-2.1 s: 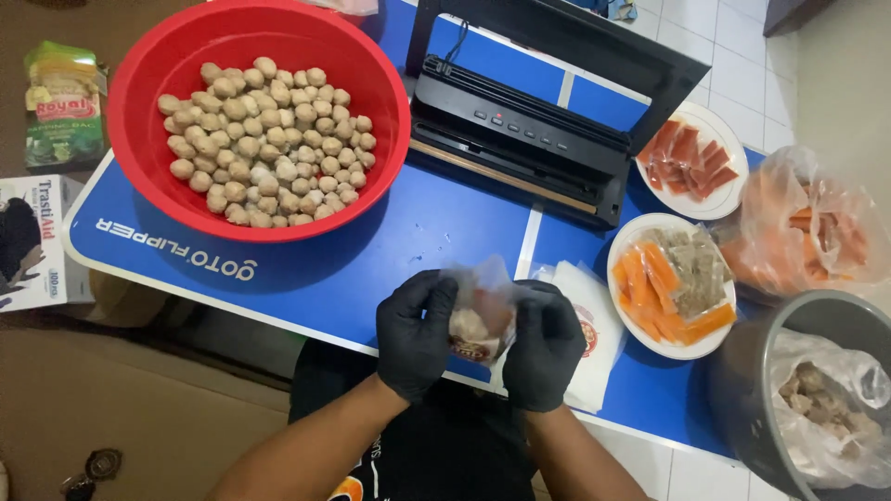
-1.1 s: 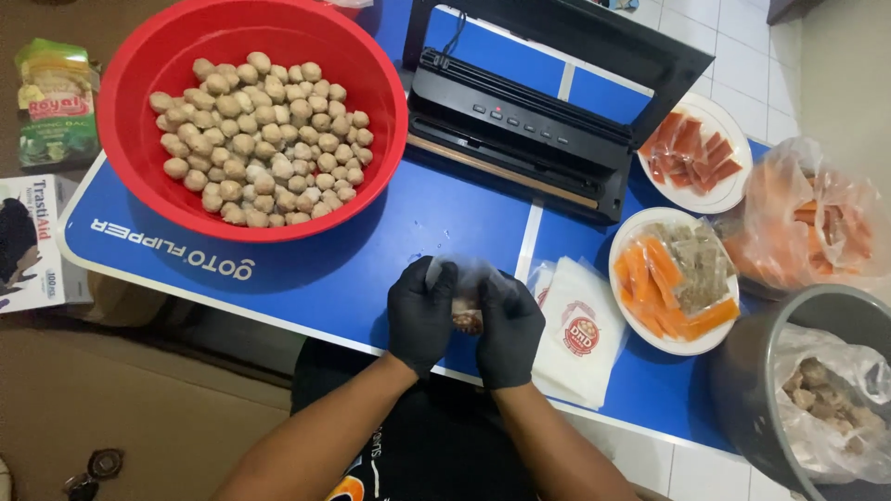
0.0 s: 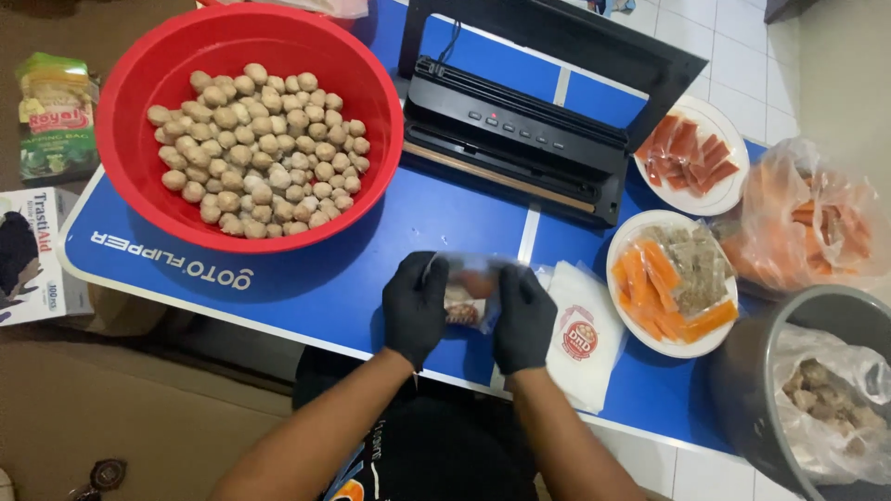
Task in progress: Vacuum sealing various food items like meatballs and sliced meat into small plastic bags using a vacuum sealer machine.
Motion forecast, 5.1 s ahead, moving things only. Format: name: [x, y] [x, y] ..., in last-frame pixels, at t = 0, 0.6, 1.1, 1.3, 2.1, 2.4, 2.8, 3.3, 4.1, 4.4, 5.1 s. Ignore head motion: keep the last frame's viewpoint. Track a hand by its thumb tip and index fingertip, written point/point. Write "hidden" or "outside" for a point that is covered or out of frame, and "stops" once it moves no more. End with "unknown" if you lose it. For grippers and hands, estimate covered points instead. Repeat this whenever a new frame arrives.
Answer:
small clear plastic bag filled with food: [469, 292] [462, 275] [474, 260] [479, 251] [492, 205] stops
left hand: [440, 259]/[440, 257] [446, 216]/[463, 248] [450, 209]/[457, 230] [455, 198]/[461, 215] [479, 157]/[466, 171] [491, 168]/[487, 160] [516, 214]/[501, 162] [517, 213]/[488, 156] [525, 232]/[499, 168] [523, 231]/[500, 169] [515, 238]/[497, 178]
right hand: [502, 264]/[493, 261] [492, 249]/[490, 247] [517, 230]/[512, 231] [516, 220]/[515, 220] [539, 175]/[550, 183] [531, 175]/[546, 182] [526, 180]/[534, 178] [530, 178]/[538, 176] [661, 40]/outside [670, 63]/[668, 75] [617, 163]/[624, 129]

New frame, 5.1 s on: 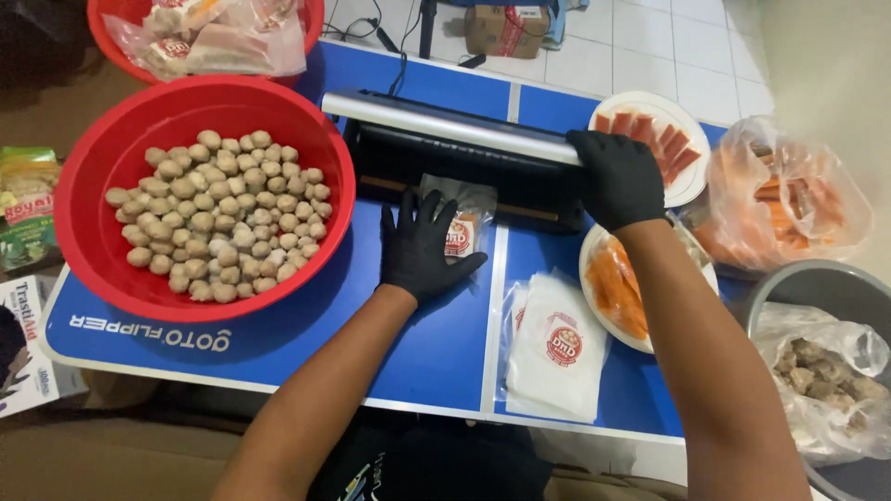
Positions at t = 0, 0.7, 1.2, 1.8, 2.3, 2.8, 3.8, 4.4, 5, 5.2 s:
red plastic basin of meatballs: [205, 199] [205, 199] [205, 199] [205, 199] [182, 206] stops
left hand: [482, 262]/[455, 206] [492, 257]/[462, 203] [494, 255]/[465, 202] [461, 248]/[436, 211] [270, 269]/[328, 261] [439, 213]/[430, 226] [432, 206]/[434, 213] [430, 204]/[427, 210] [413, 110]/[402, 102] [400, 91]/[396, 90]
right hand: [572, 172]/[572, 140] [579, 151]/[577, 126] [576, 145]/[581, 115] [585, 187]/[575, 142] [580, 184]/[574, 148] [569, 206]/[571, 163] [491, 214]/[493, 225] [490, 218]/[489, 241] [556, 145]/[575, 115] [543, 148]/[561, 124]

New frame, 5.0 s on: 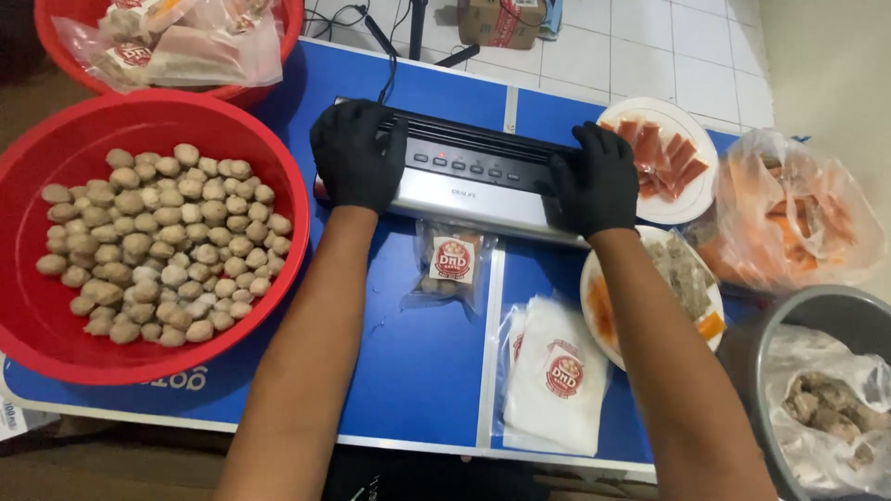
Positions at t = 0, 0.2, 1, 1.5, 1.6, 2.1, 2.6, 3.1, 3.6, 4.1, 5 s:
left hand: [402, 125]/[390, 116] [387, 105]/[383, 104] [388, 109]/[383, 109] [394, 127]/[394, 123] [403, 154]/[397, 146] [407, 189]/[389, 148] stops
right hand: [556, 161]/[577, 129] [543, 165]/[562, 137] [551, 163]/[563, 138] [527, 175]/[547, 152] [492, 194]/[493, 168] [470, 191]/[458, 178] [556, 186]/[584, 150] [549, 188]/[592, 148] stops

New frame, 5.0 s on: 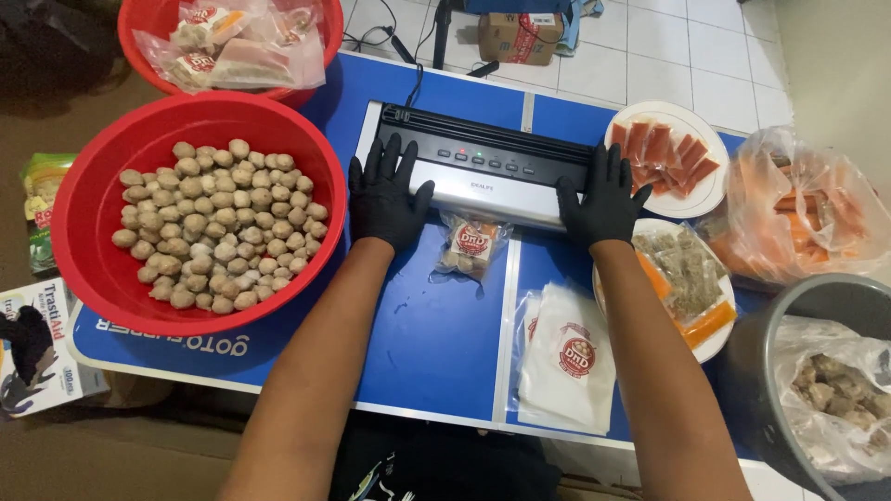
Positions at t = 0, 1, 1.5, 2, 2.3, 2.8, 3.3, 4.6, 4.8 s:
left hand: [432, 182]/[416, 141] [438, 252]/[438, 265] stops
right hand: [562, 180]/[600, 143] [490, 270]/[488, 274] stops

